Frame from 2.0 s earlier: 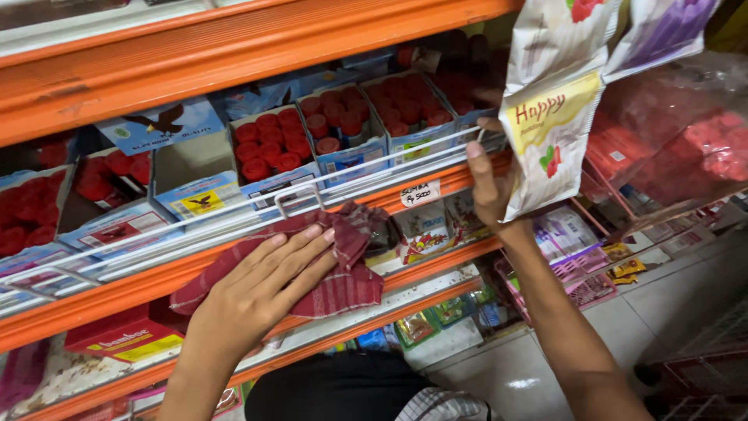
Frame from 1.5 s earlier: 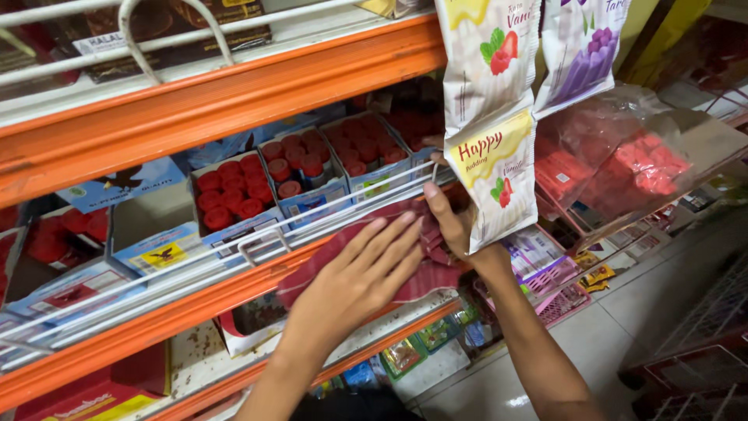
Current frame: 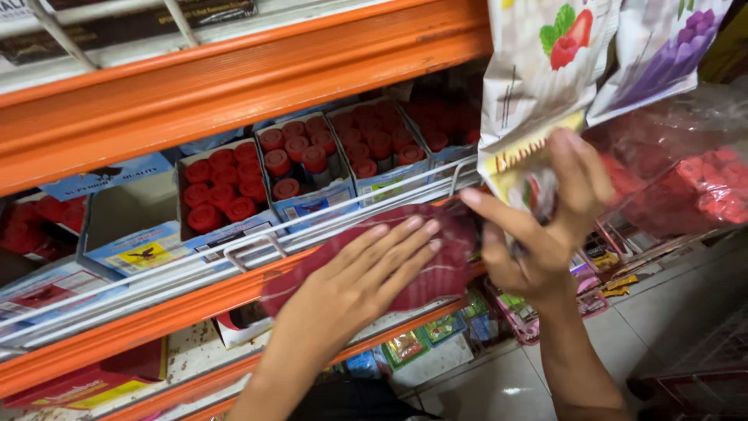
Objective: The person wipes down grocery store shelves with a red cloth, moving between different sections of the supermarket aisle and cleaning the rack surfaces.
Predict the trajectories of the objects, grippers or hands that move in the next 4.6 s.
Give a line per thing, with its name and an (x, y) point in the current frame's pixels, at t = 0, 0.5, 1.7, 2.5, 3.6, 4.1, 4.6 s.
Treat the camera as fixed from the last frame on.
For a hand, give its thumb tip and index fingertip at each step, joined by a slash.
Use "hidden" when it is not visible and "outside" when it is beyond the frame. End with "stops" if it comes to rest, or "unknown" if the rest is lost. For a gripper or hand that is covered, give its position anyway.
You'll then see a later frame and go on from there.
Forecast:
red checked cloth: (386, 260) (475, 217) (306, 259) (190, 350) outside outside (4, 375)
strip of white and yellow Happy pudding sachets: (538, 111) (578, 93) (419, 71) hidden hidden hidden hidden
left hand: (382, 282)/(431, 231) (478, 237)/(514, 188) (327, 261)/(340, 225) (197, 344)/(196, 327) outside outside (22, 386)/outside
right hand: (487, 208)/(470, 187) (549, 226)/(563, 173) (328, 239)/(301, 211) (220, 297)/(234, 235) outside outside outside

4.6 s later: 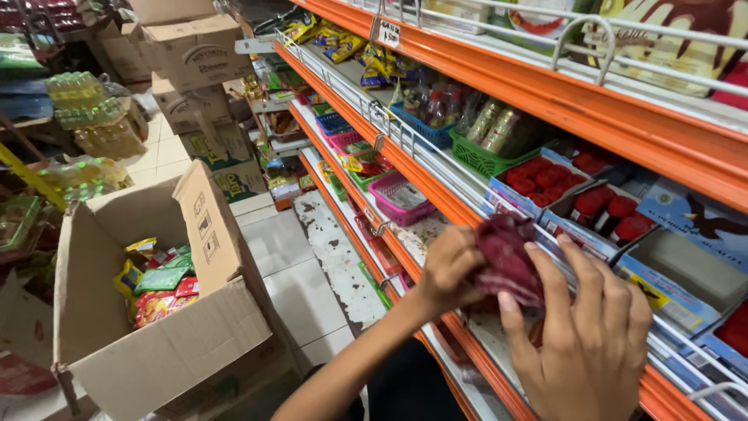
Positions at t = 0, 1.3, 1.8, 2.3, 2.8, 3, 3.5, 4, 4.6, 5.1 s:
red checked cloth: (506, 260) (354, 251) (383, 278) (371, 272) (416, 305) (414, 303) (469, 340) outside outside outside
left hand: (497, 270)/(481, 251) (352, 252)/(341, 234) (385, 283)/(376, 248) (374, 278)/(364, 244) (422, 327)/(416, 294) (429, 335)/(431, 307) (480, 372)/(480, 337) outside outside outside
right hand: (503, 294)/(537, 247) (459, 275)/(491, 250) (467, 277)/(485, 245) (460, 292)/(483, 261) (489, 410)/(492, 405) outside outside outside outside outside

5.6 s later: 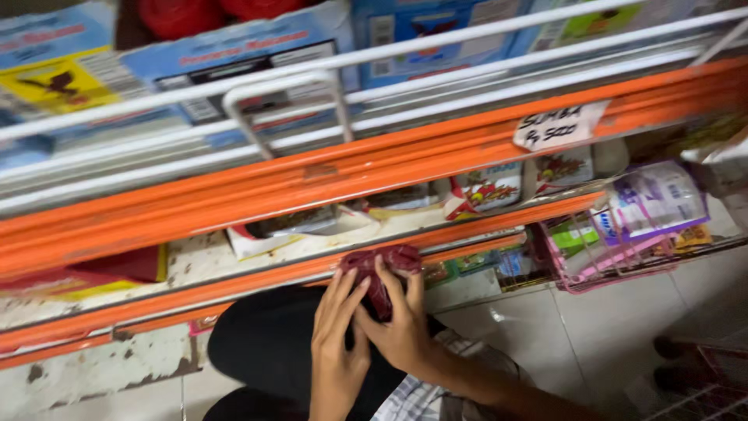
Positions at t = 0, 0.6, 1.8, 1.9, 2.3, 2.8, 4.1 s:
red checked cloth: (381, 275) (455, 267) (441, 279) (453, 288) (505, 256) (300, 304) (187, 378)
left hand: (358, 324)/(365, 281) (407, 322)/(420, 301) (412, 318)/(410, 302) (401, 320)/(398, 309) (380, 319)/(374, 304) (288, 340)/(263, 328) outside
right hand: (359, 305)/(379, 261) (454, 283)/(457, 267) (446, 285)/(461, 272) (459, 279)/(454, 268) (491, 250)/(542, 231) (317, 319)/(302, 295) (212, 373)/(171, 365)

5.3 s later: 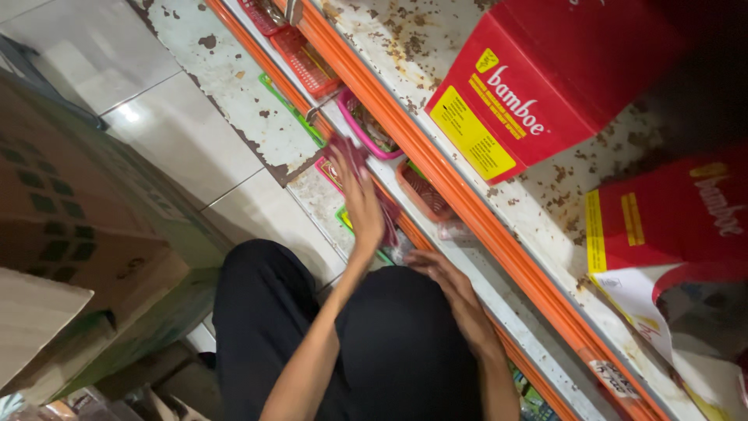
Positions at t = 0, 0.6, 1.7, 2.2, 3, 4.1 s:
red checked cloth: (362, 187) (389, 210) (362, 171) (445, 242) (463, 250) (524, 316)
left hand: (364, 171)/(345, 146) (389, 201)/(366, 172) (361, 166)/(343, 143) (458, 247)/(431, 219) (468, 243)/(436, 216) (539, 321)/(514, 280)
right hand: (433, 266)/(412, 255) (431, 283)/(413, 269) (480, 343)/(466, 323) (499, 341)/(490, 322) (514, 351)/(510, 341) (516, 349)/(521, 334)

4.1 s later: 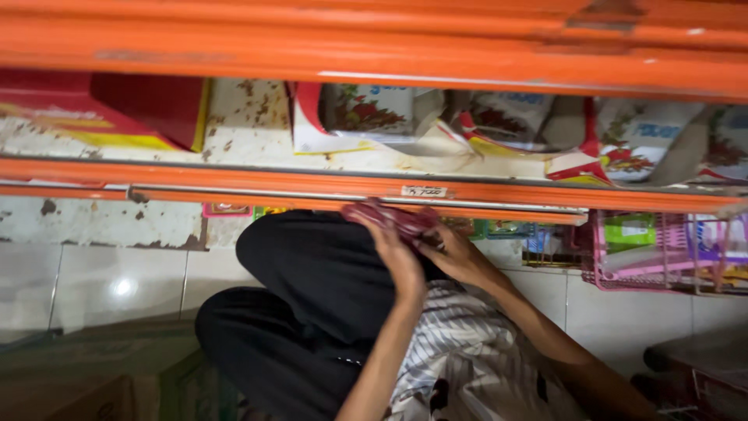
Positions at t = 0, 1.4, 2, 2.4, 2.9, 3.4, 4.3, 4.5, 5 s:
red checked cloth: (394, 220) (556, 211) (543, 210) (552, 223) (569, 220) (539, 215) (396, 231) (386, 232) (378, 247)
left hand: (389, 218)/(355, 208) (544, 266)/(567, 206) (498, 231)/(505, 211) (481, 229)/(477, 210) (460, 228)/(455, 209) (445, 222)/(436, 204) (385, 244)/(364, 227) (374, 246)/(361, 232) (342, 255)/(338, 241)
right hand: (420, 244)/(419, 228) (550, 211)/(560, 202) (551, 212)/(563, 207) (558, 217)/(560, 222) (583, 215)/(595, 218) (538, 211)/(541, 207) (399, 233)/(399, 230) (388, 234)/(387, 230) (378, 242)/(377, 232)

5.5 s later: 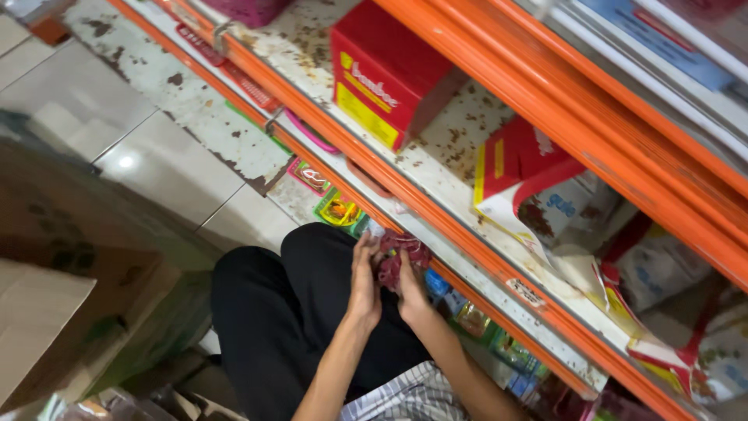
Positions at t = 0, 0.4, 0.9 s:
red checked cloth: (400, 260) (367, 234) (167, 244)
left hand: (367, 245)/(371, 231) (275, 260)/(287, 243) (135, 286)/(120, 259)
right hand: (403, 251)/(401, 245) (368, 228)/(358, 231) (209, 245)/(204, 239)

